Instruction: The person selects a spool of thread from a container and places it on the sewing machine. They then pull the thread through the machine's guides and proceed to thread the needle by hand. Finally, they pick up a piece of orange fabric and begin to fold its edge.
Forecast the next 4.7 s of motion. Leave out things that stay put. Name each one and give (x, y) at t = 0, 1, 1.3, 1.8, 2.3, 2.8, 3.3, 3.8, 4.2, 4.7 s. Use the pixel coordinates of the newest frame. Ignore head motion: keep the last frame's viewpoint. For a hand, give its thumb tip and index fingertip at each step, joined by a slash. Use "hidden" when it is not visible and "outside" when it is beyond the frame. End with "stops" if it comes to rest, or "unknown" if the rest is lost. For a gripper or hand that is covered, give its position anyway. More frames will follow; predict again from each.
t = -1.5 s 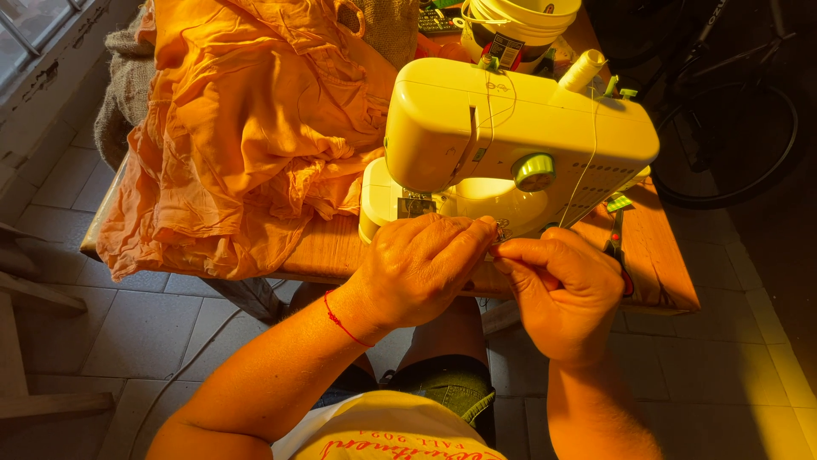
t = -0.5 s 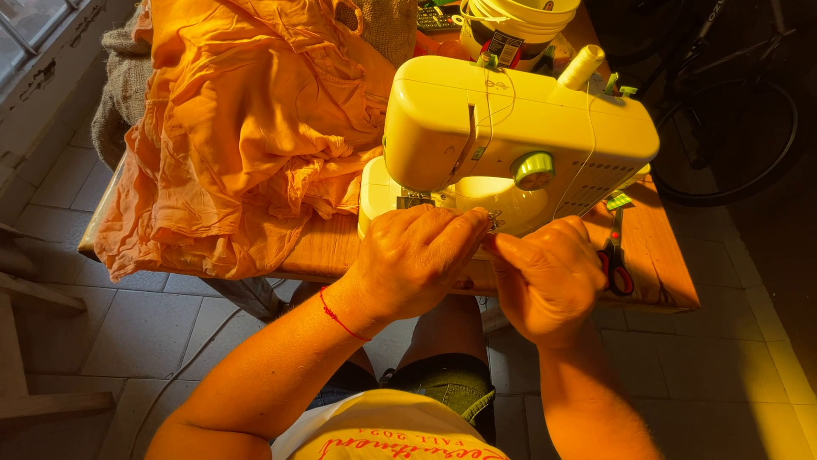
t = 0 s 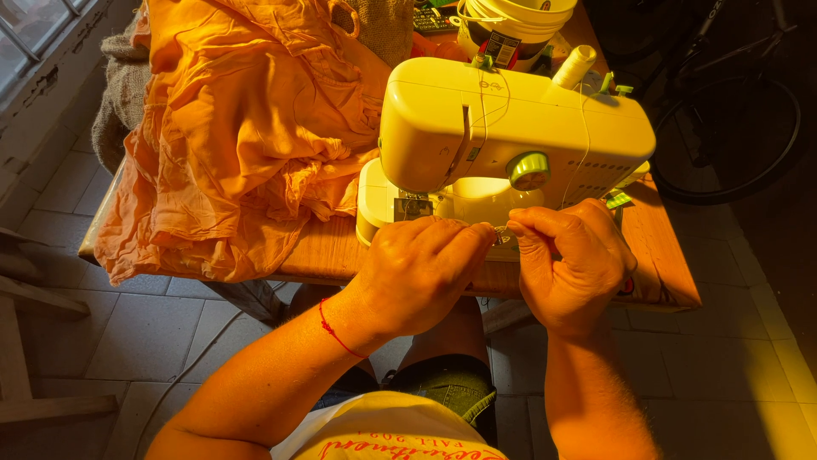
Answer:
small metal bobbin: (500, 235) (494, 226) (500, 233) (484, 218) (494, 228) (487, 224) (494, 230) (489, 226) (498, 237) (492, 234)
pale thread strand: (572, 185) (569, 174) (565, 182) (559, 191) (561, 193) (560, 190) (558, 185) (558, 184) (559, 186) (552, 191)
left hand: (478, 240)/(485, 234) (480, 234)/(480, 225) (481, 226)/(482, 233) (476, 226)/(473, 224) (473, 225)/(471, 238) (478, 232)/(475, 230) (478, 226)/(474, 238) (469, 228)/(469, 238) (489, 235)/(490, 204) (488, 243)/(493, 213)
right hand: (518, 206)/(517, 213) (516, 196)/(506, 210) (507, 215)/(491, 216) (494, 238)/(480, 247) (493, 227)/(487, 231) (511, 218)/(497, 216) (506, 230)/(505, 213) (485, 231)/(496, 212) (490, 240)/(507, 222) (485, 239)/(498, 221)

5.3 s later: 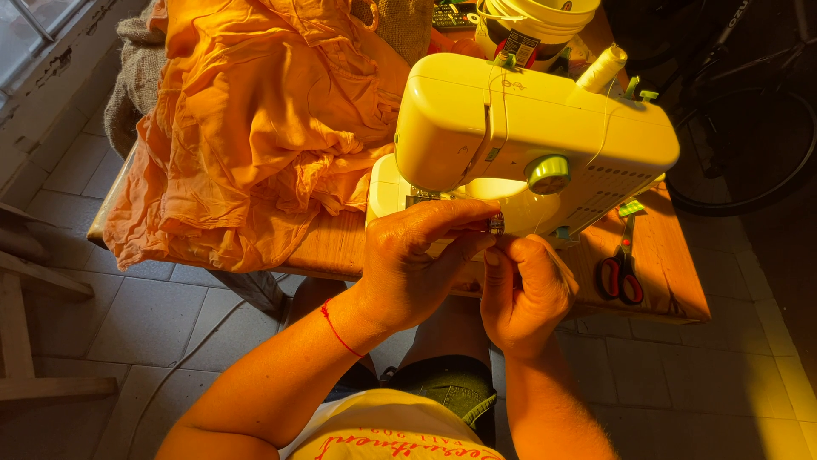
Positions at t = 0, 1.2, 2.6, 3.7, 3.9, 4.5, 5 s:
small metal bobbin: (495, 224) (490, 278) (486, 309) (487, 292) (484, 294) (478, 287) (470, 278)
pale thread strand: (568, 201) (555, 217) (555, 233) (550, 230) (572, 223) (562, 207) (540, 227)
left hand: (487, 232)/(492, 212) (486, 282)/(490, 266) (479, 310)/(483, 304) (478, 298)/(480, 292) (480, 295)/(483, 289) (472, 285)/(478, 276) (463, 275)/(468, 266)
right hand: (499, 242)/(493, 245) (503, 260)/(491, 263) (502, 254)/(489, 281) (493, 281)/(479, 304) (505, 271)/(490, 297) (499, 254)/(489, 280) (492, 277)/(473, 296)

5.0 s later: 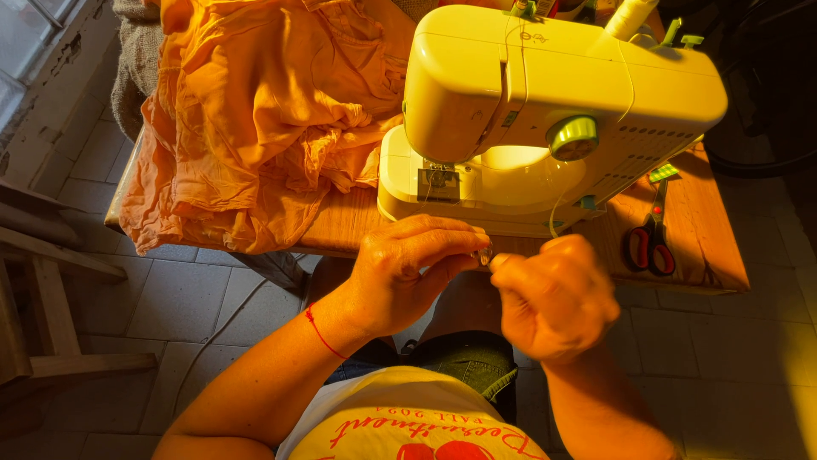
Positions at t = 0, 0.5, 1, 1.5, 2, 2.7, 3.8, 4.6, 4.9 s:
small metal bobbin: (485, 256) (489, 271) (481, 254) (478, 244) (503, 268) (507, 283) (488, 266) (501, 271) (509, 279)
pale thread strand: (562, 199) (589, 182) (586, 178) (576, 190) (587, 166) (590, 187) (587, 165) (579, 177) (577, 175)
left hand: (477, 253)/(483, 244) (482, 268)/(491, 262) (477, 254)/(479, 245) (473, 244)/(476, 236) (488, 271)/(499, 262) (494, 285)/(508, 276) (484, 263)/(484, 256) (487, 274)/(496, 255) (496, 287)/(502, 272)
right hand: (509, 254)/(489, 275) (509, 228)/(493, 252) (488, 232)/(471, 235) (486, 256)/(475, 277) (518, 244)/(510, 241) (532, 257)/(516, 260) (501, 219)/(493, 237) (505, 260)/(499, 251) (521, 264)/(508, 256)

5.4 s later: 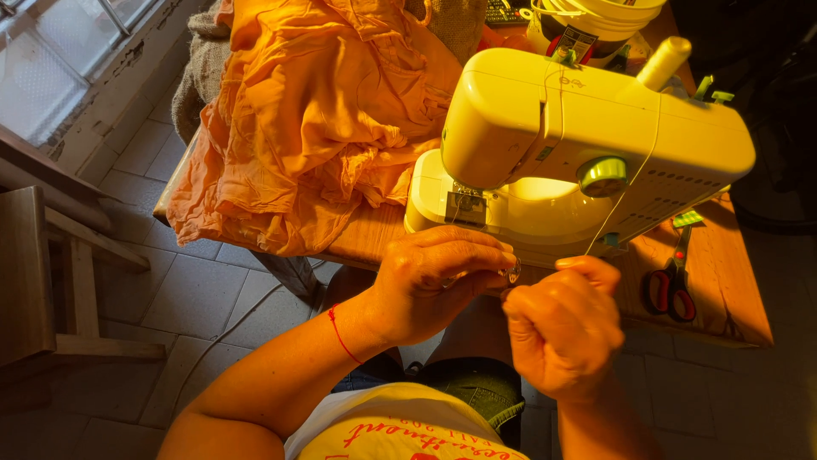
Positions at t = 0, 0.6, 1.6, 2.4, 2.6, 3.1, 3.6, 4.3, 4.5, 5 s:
small metal bobbin: (513, 270) (520, 288) (532, 307) (521, 279) (530, 312) (519, 288) (526, 314) (532, 317) (516, 279) (512, 271)
pale thread strand: (605, 225) (606, 220) (601, 206) (605, 217) (605, 207) (597, 220) (600, 223) (590, 221) stops
left hand: (505, 273)/(509, 261) (506, 295)/(514, 284) (515, 309)/(527, 300) (508, 280)/(514, 275) (512, 317)/(527, 308) (497, 290)/(509, 283) (502, 319)/(520, 308) (508, 323)/(528, 309) (503, 286)/(508, 274) (503, 276)/(504, 263)
right hand: (519, 294)/(506, 310) (524, 289)/(514, 291) (543, 271)/(530, 273) (511, 290)/(519, 312) (547, 282)/(541, 281) (508, 301)/(513, 314) (557, 279)/(541, 307) (558, 282)/(545, 299) (502, 293)/(511, 307) (502, 304)/(500, 320)

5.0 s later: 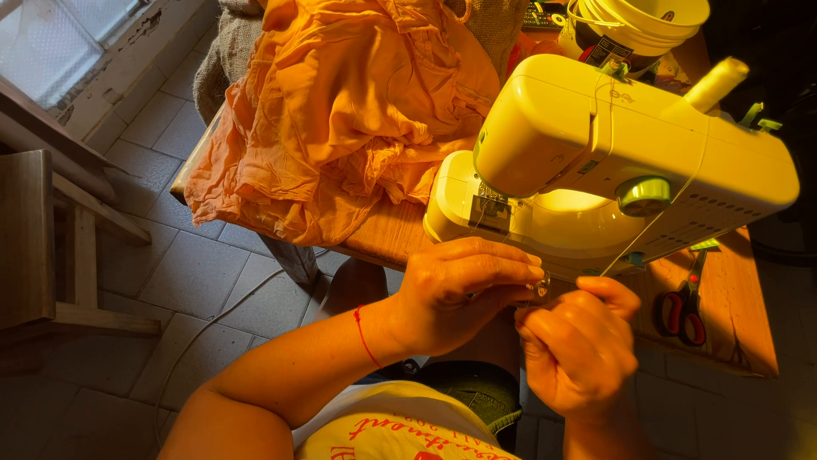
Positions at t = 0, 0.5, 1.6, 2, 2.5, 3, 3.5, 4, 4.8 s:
small metal bobbin: (543, 285) (557, 327) (544, 291) (541, 291) (444, 152) (532, 207) (555, 209) (548, 209) (548, 209)
orange thread spool: hidden hidden hidden (807, 228) (814, 240) outside outside (593, 311) (390, 213)
pale thread strand: (632, 243) (631, 254) (621, 261) (619, 262) (666, 212) (715, 162) (686, 174) hidden hidden
left hand: (532, 289)/(536, 276) (533, 329)/(551, 319) (521, 294)/(525, 283) (512, 293)/(507, 266) (445, 161)/(429, 142) (526, 233)/(531, 229) (528, 227)/(535, 229) (395, 226)/(406, 206) (282, 172)/(283, 177)
right hand: (531, 317)/(524, 332) (583, 306)/(573, 315) (559, 322)/(528, 332) (579, 325)/(571, 309) (649, 186)/(657, 164) (677, 193)/(705, 163) (799, 263)/(810, 266) (586, 319)/(599, 272) (343, 219)/(345, 190)

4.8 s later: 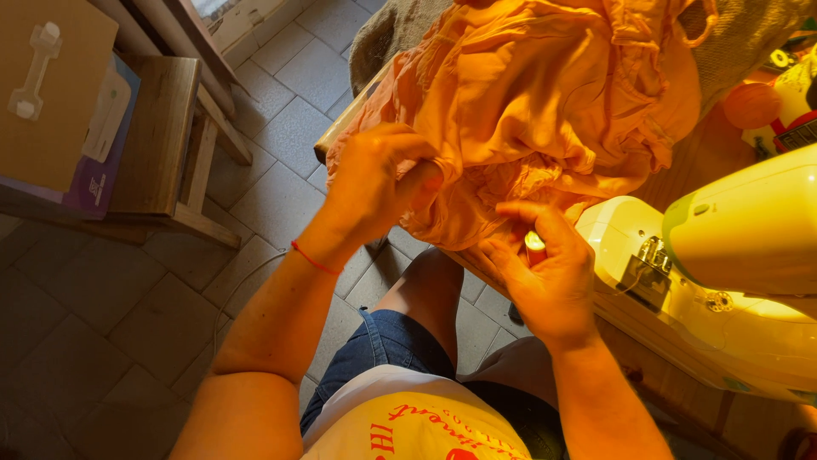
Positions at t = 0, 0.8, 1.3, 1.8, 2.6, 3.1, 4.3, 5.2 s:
orange thread spool: (535, 248) (534, 280) (547, 269) (544, 262) (593, 351) (552, 347) (558, 317) (558, 312)
orange fabric garment: (517, 121) (535, 113) (534, 113) (541, 109) (524, 151) (519, 159) (511, 172) (513, 177)
left hand: (441, 173)/(439, 178) (426, 79)/(443, 81) (449, 67)/(454, 65) (487, 74)/(486, 75) (442, 218)/(439, 220) (449, 245)/(464, 245) (504, 310)/(509, 288) (466, 268)/(477, 271)
right hand: (487, 241)/(501, 213) (524, 271)/(503, 244) (528, 250)/(520, 230) (531, 244)/(529, 212) (592, 333)/(573, 303) (498, 326)/(511, 281) (500, 291)/(517, 293) (515, 290)/(523, 291)

